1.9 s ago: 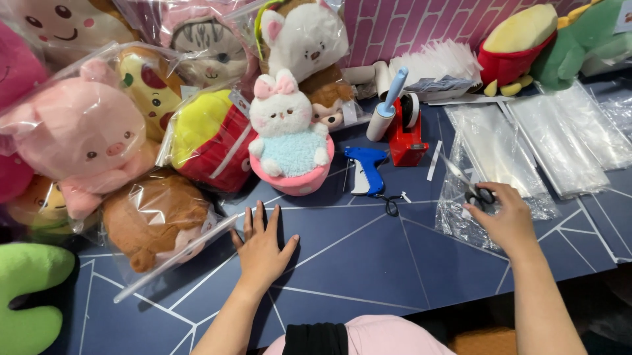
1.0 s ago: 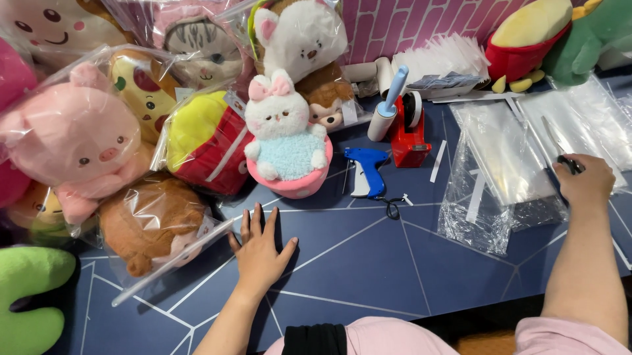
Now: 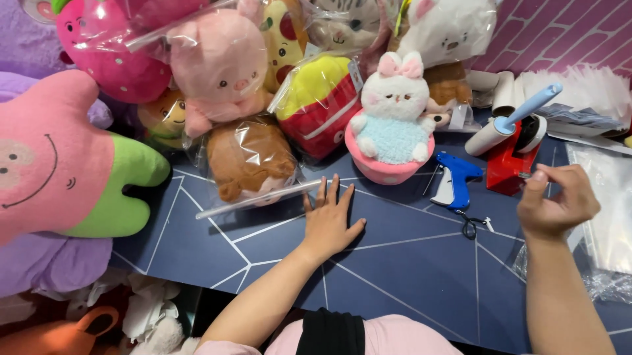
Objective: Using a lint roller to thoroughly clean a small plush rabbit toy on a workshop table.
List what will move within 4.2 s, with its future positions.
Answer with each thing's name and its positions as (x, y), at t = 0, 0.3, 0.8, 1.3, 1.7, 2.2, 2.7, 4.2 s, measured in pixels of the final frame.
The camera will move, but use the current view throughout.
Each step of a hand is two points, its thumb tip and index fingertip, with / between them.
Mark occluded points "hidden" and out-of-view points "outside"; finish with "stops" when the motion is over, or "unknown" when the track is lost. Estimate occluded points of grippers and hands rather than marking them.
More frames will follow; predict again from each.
white plush rabbit in pink pot: (391, 123) (391, 123) (393, 121) (380, 140) (390, 149) (390, 147) (392, 146) (395, 154)
lint roller with blue handle: (502, 126) (502, 126) (503, 142) (521, 129) (407, 172) (393, 210) (399, 219) (425, 169)
left hand: (364, 221)/(351, 186) (366, 190)/(339, 158) (395, 179)/(344, 125) (379, 193)/(337, 136) (378, 203)/(349, 142) (377, 196)/(346, 135) (376, 193)/(349, 137) (380, 206)/(358, 150)
right hand: (543, 172)/(540, 169) (549, 99)/(607, 72) (533, 134)/(538, 137) (549, 159)/(544, 137) (430, 192)/(422, 177) (421, 225)/(410, 210) (428, 233)/(417, 219) (442, 194)/(439, 179)

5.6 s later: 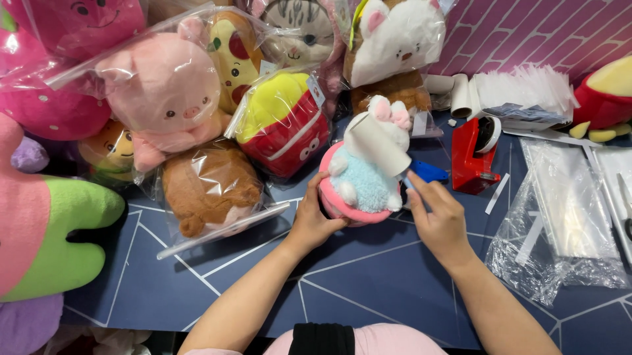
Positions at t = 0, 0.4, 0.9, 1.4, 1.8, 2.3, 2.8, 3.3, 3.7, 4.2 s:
white plush rabbit in pink pot: (363, 166) (363, 165) (353, 162) (347, 162) (350, 163) (354, 164) (355, 166) (351, 167) (353, 167) (359, 174)
lint roller with blue handle: (395, 161) (390, 171) (380, 188) (394, 177) (385, 179) (383, 173) (395, 157) (403, 152) (405, 154) (415, 157)
left hand: (350, 222)/(328, 171) (349, 220)/(325, 178) (347, 221)/(317, 183) (345, 215)/(315, 186) (347, 217)/(318, 183) (346, 219)/(320, 189) (346, 219)/(317, 195) (350, 216)/(325, 200) (352, 215)/(332, 202) (359, 222)/(343, 206)
right hand: (411, 191)/(407, 174) (406, 200)/(402, 185) (398, 216)/(393, 200) (409, 202)/(408, 188) (398, 202)/(397, 191) (397, 198)/(395, 185) (406, 187)/(405, 172) (414, 184)/(413, 169) (422, 188)/(418, 169) (437, 195)/(434, 170)

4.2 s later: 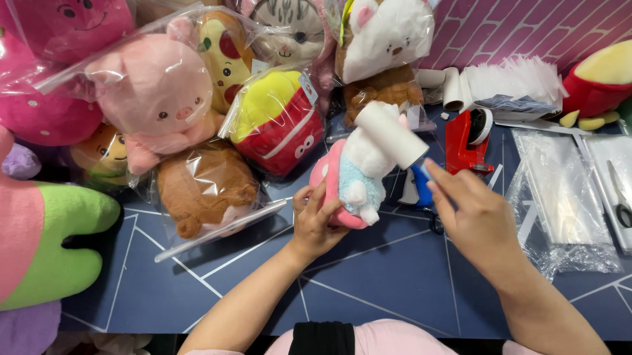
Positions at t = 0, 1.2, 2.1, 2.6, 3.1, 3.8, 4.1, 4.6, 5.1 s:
lint roller with blue handle: (410, 151) (396, 172) (395, 176) (452, 144) (382, 172) (377, 165) (401, 141) (396, 156) (383, 173)
left hand: (357, 218)/(341, 203) (358, 220)/(349, 193) (361, 219)/(368, 198) (351, 210)/(322, 189) (344, 217)/(315, 184) (348, 221)/(319, 190) (350, 224)/(323, 191) (338, 211)/(310, 178) (337, 212)/(310, 177)
right hand: (433, 187)/(429, 163) (415, 204)/(408, 185) (418, 209)/(412, 192) (464, 175)/(461, 164) (396, 190)/(403, 180) (396, 187)/(403, 174) (415, 167)/(420, 157) (410, 179)/(411, 174) (398, 184)/(401, 177)

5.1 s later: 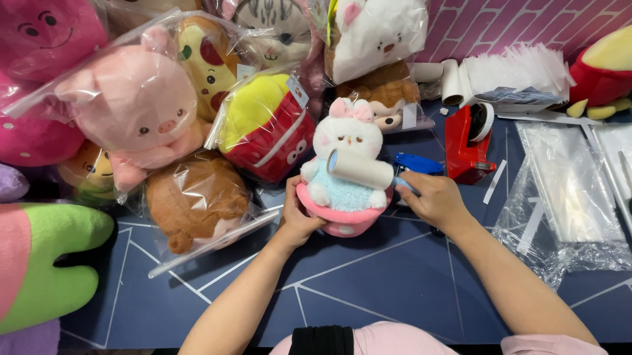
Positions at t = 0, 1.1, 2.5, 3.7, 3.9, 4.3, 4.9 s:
white plush rabbit in pink pot: (346, 171) (346, 190) (331, 165) (337, 165) (344, 165) (341, 166) (340, 169)
lint roller with blue handle: (381, 177) (403, 161) (397, 157) (389, 200) (384, 216) (386, 218) (374, 227)
left hand: (333, 220)/(305, 184) (316, 216)/(311, 182) (339, 217)/(301, 195) (337, 215)/(316, 195) (338, 215)/(319, 198) (339, 216)/(319, 199) (325, 217)/(314, 201)
right hand: (396, 187)/(400, 180) (414, 179)/(404, 171) (417, 186)/(412, 178) (402, 239)/(397, 219) (401, 251)/(395, 231) (400, 254)/(396, 235) (393, 265)/(388, 241)

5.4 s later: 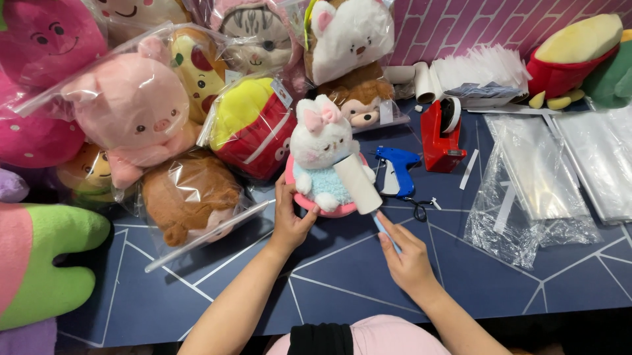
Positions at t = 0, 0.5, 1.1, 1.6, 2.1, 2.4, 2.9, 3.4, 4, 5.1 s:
white plush rabbit in pink pot: (326, 160) (324, 160) (320, 167) (325, 175) (324, 177) (323, 175) (326, 175) (326, 179) (328, 165) (335, 165)
lint roller with blue handle: (368, 201) (386, 187) (389, 195) (384, 190) (385, 201) (387, 208) (387, 189) (388, 205) (394, 206) (393, 188)
left hand: (319, 206)/(304, 192) (311, 206)/(299, 194) (289, 196)/(288, 194) (292, 193)/(293, 200) (290, 191)/(293, 197) (288, 194)/(290, 191) (292, 191)/(301, 178) (290, 193)/(299, 176) (310, 201)/(298, 172) (317, 211)/(287, 162)
right hand: (384, 235)/(377, 216) (398, 221)/(394, 202) (401, 230)/(398, 212) (398, 222)/(394, 204) (404, 238)/(400, 220) (405, 241)/(401, 223) (402, 222)/(396, 204) (409, 237)/(402, 217) (412, 238)/(411, 219) (406, 218)/(402, 201)

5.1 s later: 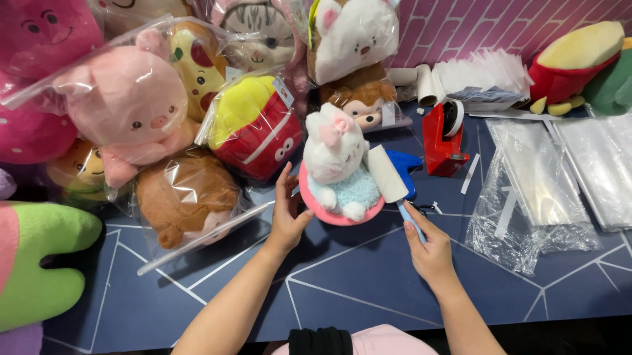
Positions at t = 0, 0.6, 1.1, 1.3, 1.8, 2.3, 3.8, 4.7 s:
white plush rabbit in pink pot: (338, 168) (340, 189) (366, 221) (370, 225) (327, 179) (328, 178) (331, 178) (344, 153)
lint roller with blue handle: (396, 191) (400, 187) (395, 186) (405, 185) (376, 229) (381, 172) (437, 99) (424, 87)
left hand: (319, 214)/(288, 163) (322, 219)/(298, 159) (352, 258)/(319, 173) (354, 255)/(333, 192) (330, 212)/(283, 166) (329, 208)/(282, 159) (291, 206)/(304, 187) (305, 154)/(304, 140)
right hand: (409, 223)/(405, 205) (411, 217)/(410, 199) (407, 220)/(405, 201) (415, 217)/(414, 198) (395, 250)/(394, 240) (407, 198)/(396, 181) (459, 95)/(463, 89) (504, 59)/(514, 49)

